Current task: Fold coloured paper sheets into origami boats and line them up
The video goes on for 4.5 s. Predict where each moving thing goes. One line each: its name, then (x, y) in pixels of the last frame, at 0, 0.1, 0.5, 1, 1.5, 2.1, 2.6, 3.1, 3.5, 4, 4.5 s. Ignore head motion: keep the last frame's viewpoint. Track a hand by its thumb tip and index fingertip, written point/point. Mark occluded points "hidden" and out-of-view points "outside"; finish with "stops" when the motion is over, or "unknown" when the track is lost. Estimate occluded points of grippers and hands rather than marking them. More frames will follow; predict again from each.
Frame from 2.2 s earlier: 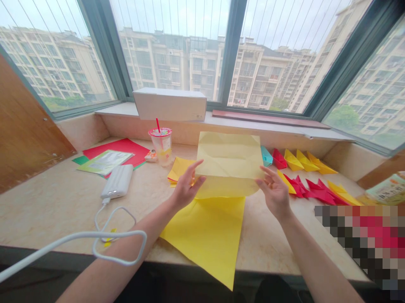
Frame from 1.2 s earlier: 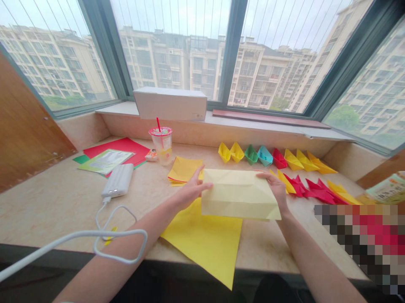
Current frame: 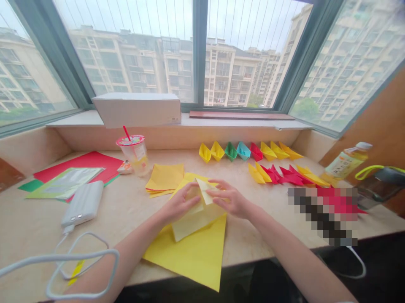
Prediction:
pale yellow origami paper: (199, 210) (197, 209) (199, 209) (202, 209) (202, 210) (217, 194) (212, 195) (210, 198) (210, 197) (204, 201) (207, 202)
right hand: (214, 202)/(205, 194) (212, 201)/(204, 196) (252, 189)/(252, 180) (302, 205)/(308, 193) (303, 205)/(310, 193) (233, 186)/(230, 176) (224, 185)/(223, 181) (226, 191)/(223, 174) (228, 200)/(222, 186) (225, 208)/(219, 203) (225, 211)/(219, 208)

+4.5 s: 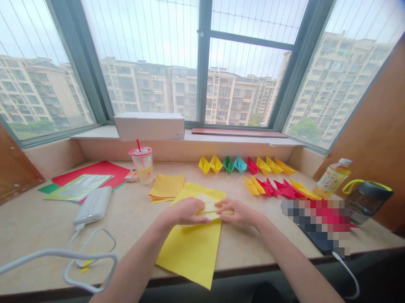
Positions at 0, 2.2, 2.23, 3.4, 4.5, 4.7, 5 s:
pale yellow origami paper: (206, 209) (205, 212) (204, 214) (187, 190) (187, 188) (189, 187) (190, 184)
left hand: (209, 221)/(201, 218) (195, 214)/(194, 218) (196, 216)/(194, 219) (196, 191)/(197, 187) (184, 190)/(196, 183) (181, 184)/(187, 179) (180, 186)/(191, 179)
right hand: (221, 218)/(216, 216) (214, 211)/(213, 213) (214, 212)/(213, 214) (189, 219)/(193, 189) (205, 205)/(192, 193) (204, 203)/(196, 193) (208, 194)/(205, 196)

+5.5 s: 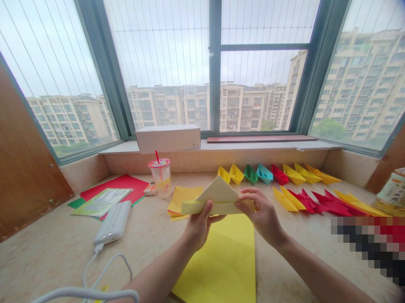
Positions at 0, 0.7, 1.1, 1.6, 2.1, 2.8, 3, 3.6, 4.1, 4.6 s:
pale yellow origami paper: (217, 198) (211, 192) (212, 193) (216, 193) (214, 195) (221, 182) (219, 183) (225, 183) (222, 184) (225, 182)
left hand: (211, 201)/(209, 190) (203, 193)/(203, 188) (208, 196)/(207, 190) (215, 200)/(216, 192) (213, 202)/(213, 193) (193, 189)/(184, 181) (192, 188)/(187, 185) (201, 192)/(203, 196) (200, 190)/(196, 190) (206, 197)/(207, 189)
right hand: (238, 204)/(239, 200) (240, 200)/(242, 187) (242, 198)/(240, 191) (246, 194)/(248, 193) (245, 196)/(243, 187) (246, 192)/(240, 192) (243, 195)/(238, 195) (251, 190)/(250, 183) (248, 191)/(247, 185) (246, 193)/(244, 182)

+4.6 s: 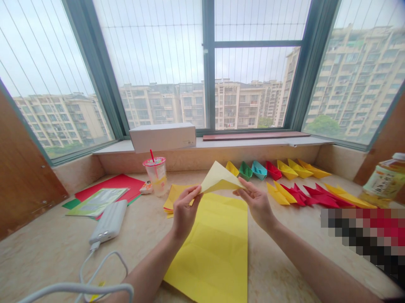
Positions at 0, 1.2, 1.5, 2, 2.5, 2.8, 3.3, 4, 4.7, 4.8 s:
pale yellow origami paper: (219, 178) (208, 188) (215, 198) (218, 201) (224, 212) (227, 219) (222, 204) (219, 200) (220, 204) (222, 201)
left hand: (201, 194)/(201, 186) (211, 198)/(205, 187) (214, 204)/(203, 185) (213, 205)/(208, 191) (214, 201)/(210, 190) (226, 221)/(225, 197) (223, 214)/(216, 189) (221, 209)/(222, 210) (220, 211)/(224, 214) (221, 208)/(221, 206)
right hand: (239, 189)/(238, 178) (222, 214)/(210, 204) (228, 211)/(222, 202) (233, 201)/(230, 204) (232, 196)/(234, 187) (230, 200)/(234, 189) (227, 206)/(222, 201) (224, 206)/(222, 205) (223, 206)/(231, 216) (225, 204)/(235, 216)

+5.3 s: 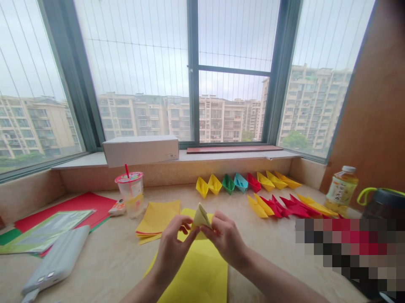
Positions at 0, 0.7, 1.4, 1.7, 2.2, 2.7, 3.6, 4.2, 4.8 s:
pale yellow origami paper: (201, 221) (203, 239) (203, 226) (202, 241) (200, 243) (200, 235) (206, 238) (212, 224) (210, 230)
left hand: (199, 228)/(193, 226) (200, 235)/(205, 233) (200, 232)/(194, 210) (201, 232)/(202, 233) (199, 226)/(199, 230) (195, 221)/(202, 218) (202, 232)/(199, 228) (201, 234)/(207, 228) (209, 241)/(211, 235)
right hand: (204, 227)/(214, 238) (204, 236)/(208, 237) (208, 222)/(216, 219) (201, 231)/(202, 218) (202, 228)/(198, 224) (204, 235)/(204, 236) (214, 214)/(216, 227) (239, 200)/(234, 204) (219, 215)/(216, 211)

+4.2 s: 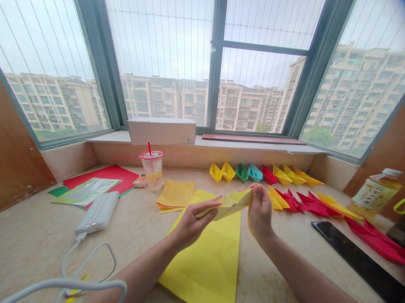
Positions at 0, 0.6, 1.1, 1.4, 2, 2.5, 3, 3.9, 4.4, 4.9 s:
pale yellow origami paper: (228, 205) (226, 209) (221, 207) (222, 202) (221, 203) (214, 213) (216, 214) (219, 216) (218, 209) (207, 201)
left hand: (217, 211)/(223, 207) (225, 218)/(226, 214) (224, 215)/(229, 227) (224, 216)/(224, 229) (225, 220)/(221, 231) (219, 205)/(222, 211) (227, 218)/(227, 210) (219, 211)/(222, 202) (215, 203)/(218, 200) unknown
right hand: (257, 186)/(250, 190) (236, 197)/(233, 193) (227, 201)/(221, 212) (227, 200)/(217, 209) (232, 194)/(217, 195) (223, 201)/(215, 190) (219, 214)/(216, 195) (221, 206)/(218, 199) (223, 201)/(224, 187) (214, 221)/(211, 219)

